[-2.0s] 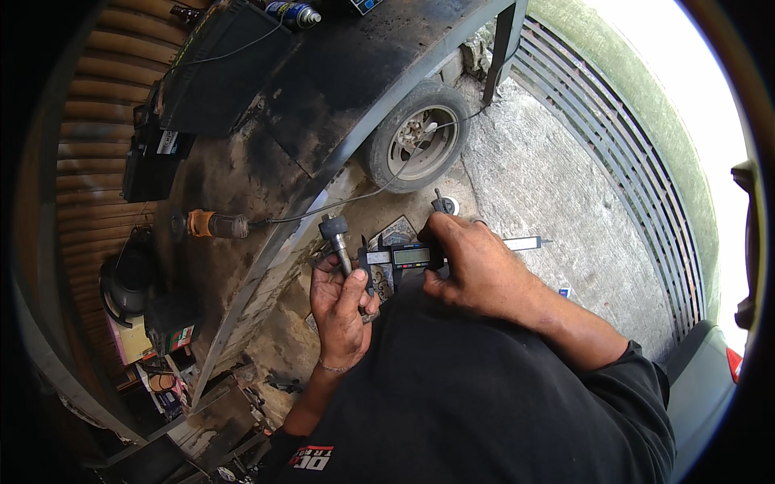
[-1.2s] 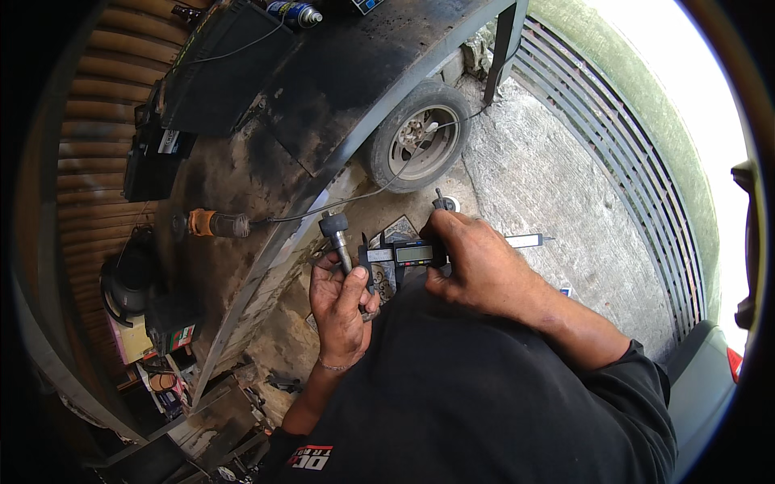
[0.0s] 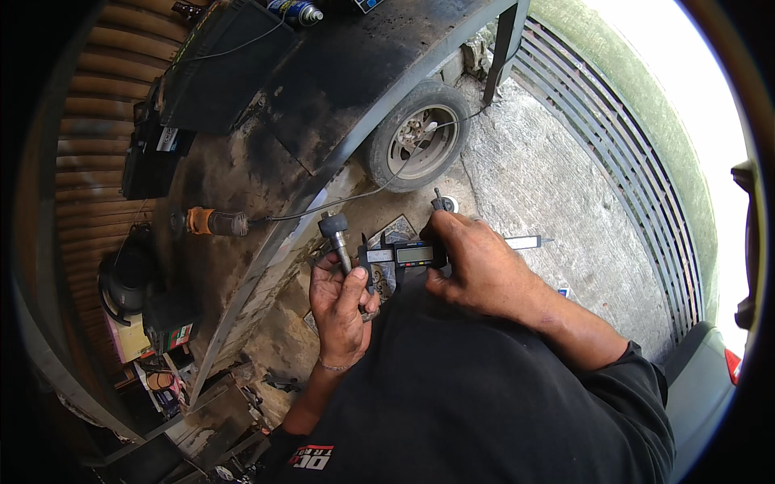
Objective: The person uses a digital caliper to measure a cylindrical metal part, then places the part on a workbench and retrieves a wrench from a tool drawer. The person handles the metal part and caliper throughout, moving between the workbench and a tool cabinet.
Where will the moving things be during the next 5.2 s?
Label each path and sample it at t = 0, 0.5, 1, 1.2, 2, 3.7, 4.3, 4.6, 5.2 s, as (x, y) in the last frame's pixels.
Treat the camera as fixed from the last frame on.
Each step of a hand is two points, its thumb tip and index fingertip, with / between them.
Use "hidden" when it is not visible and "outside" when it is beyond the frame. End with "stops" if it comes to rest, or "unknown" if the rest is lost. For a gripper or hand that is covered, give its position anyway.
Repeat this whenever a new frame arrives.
digital caliper: (427, 253) (425, 254) (426, 260) (436, 261) (440, 272) (430, 277) (436, 263) (432, 154) (266, 142)
metal bolt with black cylindrical bushing: (341, 249) (340, 249) (340, 249) (336, 249) (365, 300) (355, 304) (359, 291) (341, 266) (316, 324)
left hand: (359, 269)/(344, 250) (357, 268)/(343, 250) (353, 268)/(339, 253) (341, 268)/(333, 255) (359, 306)/(355, 279) (346, 305)/(340, 284) (349, 298)/(345, 273) (336, 276)/(341, 278) (318, 331)/(324, 330)
right hand: (433, 272)/(438, 239) (435, 276)/(439, 238) (457, 264)/(453, 254) (464, 256)/(460, 260) (464, 274)/(456, 274) (456, 279)/(445, 277) (461, 262)/(453, 265) (448, 164)/(446, 170) (275, 140)/(276, 142)

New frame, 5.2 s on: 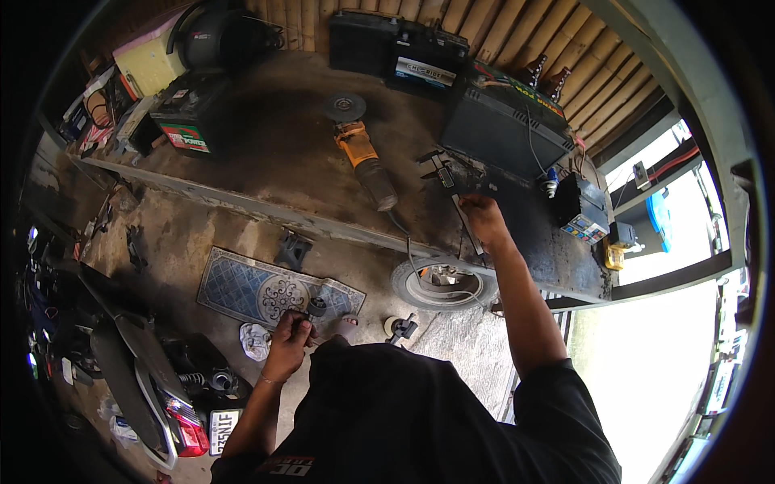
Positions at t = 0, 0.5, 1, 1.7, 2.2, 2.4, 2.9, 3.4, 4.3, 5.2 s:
digital caliper: (453, 192) (432, 186) (421, 192) stops
metal bolt with black cylindrical bushing: (310, 315) (303, 285) (346, 348) (360, 483) outside outside outside outside outside (248, 389)
left hand: (307, 321)/(308, 324) (292, 295)/(297, 294) (333, 362)/(350, 348) outside/(351, 480) outside outside outside outside outside (249, 384)/(256, 351)
right hand: (460, 203)/(456, 202) (438, 190)/(438, 189) (377, 374)/(359, 334) outside/(351, 477) outside outside outside unknown

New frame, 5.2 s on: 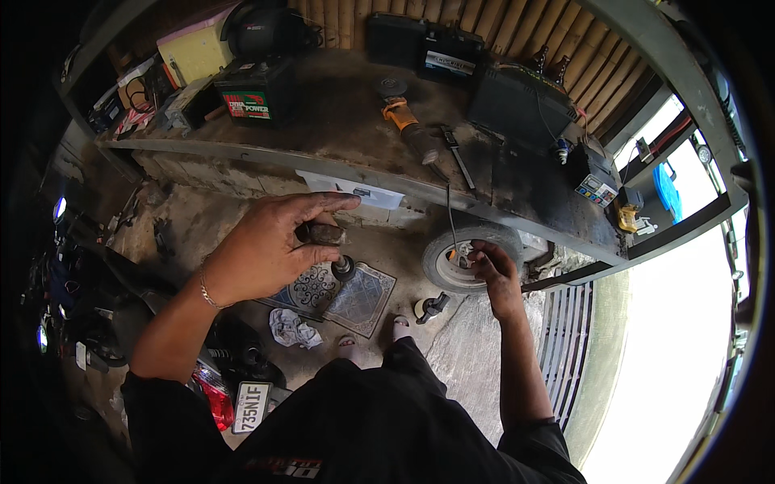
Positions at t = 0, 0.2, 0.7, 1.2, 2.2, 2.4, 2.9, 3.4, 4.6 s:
digital caliper: (458, 154) (458, 154) (455, 157) (478, 155) (468, 231) (469, 233) (463, 233) (462, 237) (455, 226)
metal bolt with black cylindrical bushing: (333, 252) (368, 198) (361, 163) (348, 142) (400, 190) (401, 198) (419, 204) (429, 210) (421, 203)
left hand: (334, 248)/(351, 206) (357, 200)/(364, 169) (356, 171)/(355, 144) (339, 147)/(342, 124) (388, 193)/(393, 168) (390, 202)/(394, 178) (407, 214)/(419, 189) (418, 249)/(438, 226) (412, 242)/(433, 218)
right hand: (480, 254)/(475, 246) (467, 174)/(474, 175) (454, 163)/(467, 162) (477, 174)/(484, 174) (469, 248)/(452, 255) (469, 251)/(453, 259) (465, 261)/(458, 277) (464, 274)/(460, 288) (455, 268)/(454, 279)

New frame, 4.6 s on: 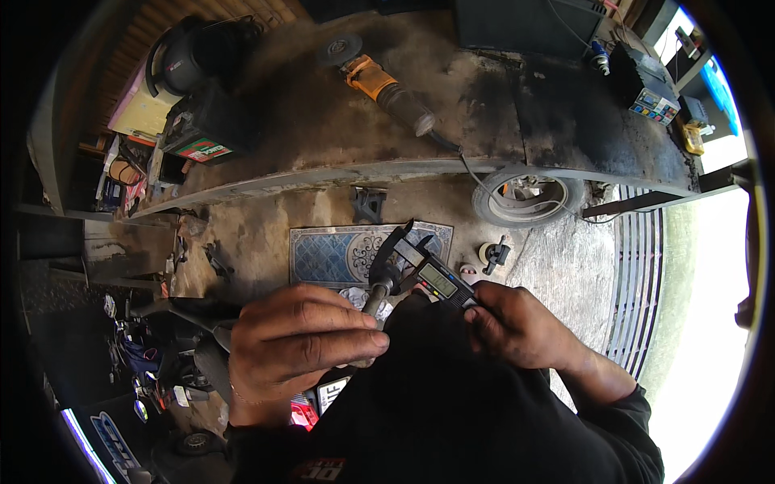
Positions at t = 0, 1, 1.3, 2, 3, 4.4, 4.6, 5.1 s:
digital caliper: (451, 289) (512, 141) (470, 103) (362, 144) hidden hidden hidden hidden
metal bolt with black cylindrical bushing: (377, 298) (320, 262) (302, 270) (278, 266) (394, 477) outside outside outside
left hand: (377, 357)/(388, 341) (307, 269)/(293, 248) (276, 275)/(265, 256) (245, 284)/(250, 279) (405, 481)/(406, 469) outside outside outside
right hand: (474, 313)/(475, 324) (520, 152)/(507, 161) (481, 111)/(478, 112) (322, 264)/(310, 235) (380, 475)/(372, 473) outside outside outside

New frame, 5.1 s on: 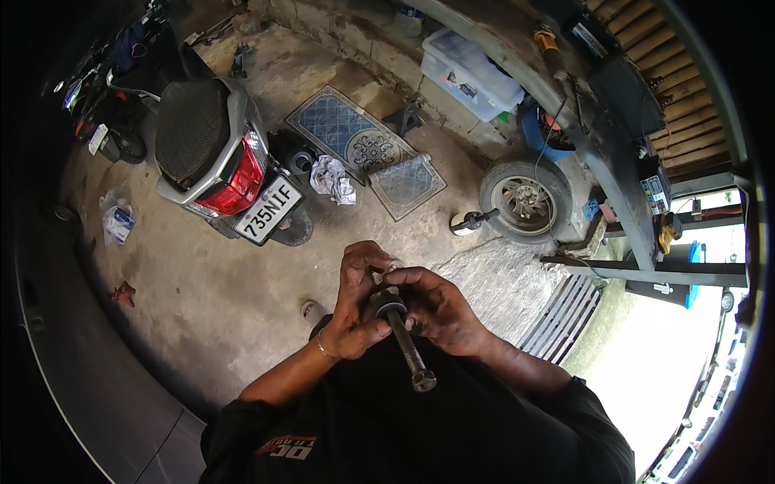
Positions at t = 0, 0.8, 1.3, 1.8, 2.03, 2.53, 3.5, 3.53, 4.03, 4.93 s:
metal bolt with black cylindrical bushing: (397, 324) (362, 317) (361, 327) (378, 330) (379, 331) (383, 340) (354, 348) (344, 350) (149, 366) (76, 292)
left hand: (394, 330)/(381, 256) (351, 336)/(339, 243) (352, 328)/(335, 256) (368, 339)/(354, 265) (362, 335)/(357, 270) (362, 345)/(357, 280) (339, 351)/(320, 300) (329, 351)/(308, 301) (151, 373)/(135, 337) (71, 310)/(75, 308)
right hand: (403, 331)/(386, 277) (381, 330)/(354, 250) (377, 328)/(356, 254) (388, 333)/(376, 261) (389, 334)/(376, 263) (395, 339)/(378, 276) (364, 343)/(338, 296) (352, 343)/(326, 297) (149, 366)/(137, 333) (75, 274)/(81, 280)

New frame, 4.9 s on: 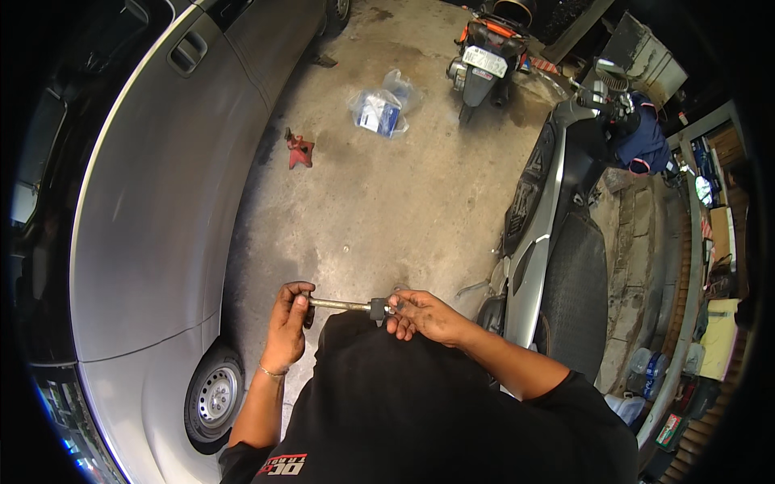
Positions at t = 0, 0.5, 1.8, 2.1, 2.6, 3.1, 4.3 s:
metal bolt with black cylindrical bushing: (357, 307) (383, 111) outside outside outside outside outside
left hand: (307, 295)/(313, 289) (356, 106)/(356, 120) outside outside outside outside outside
right hand: (392, 301)/(385, 310) (409, 101)/(409, 112) outside outside outside outside outside

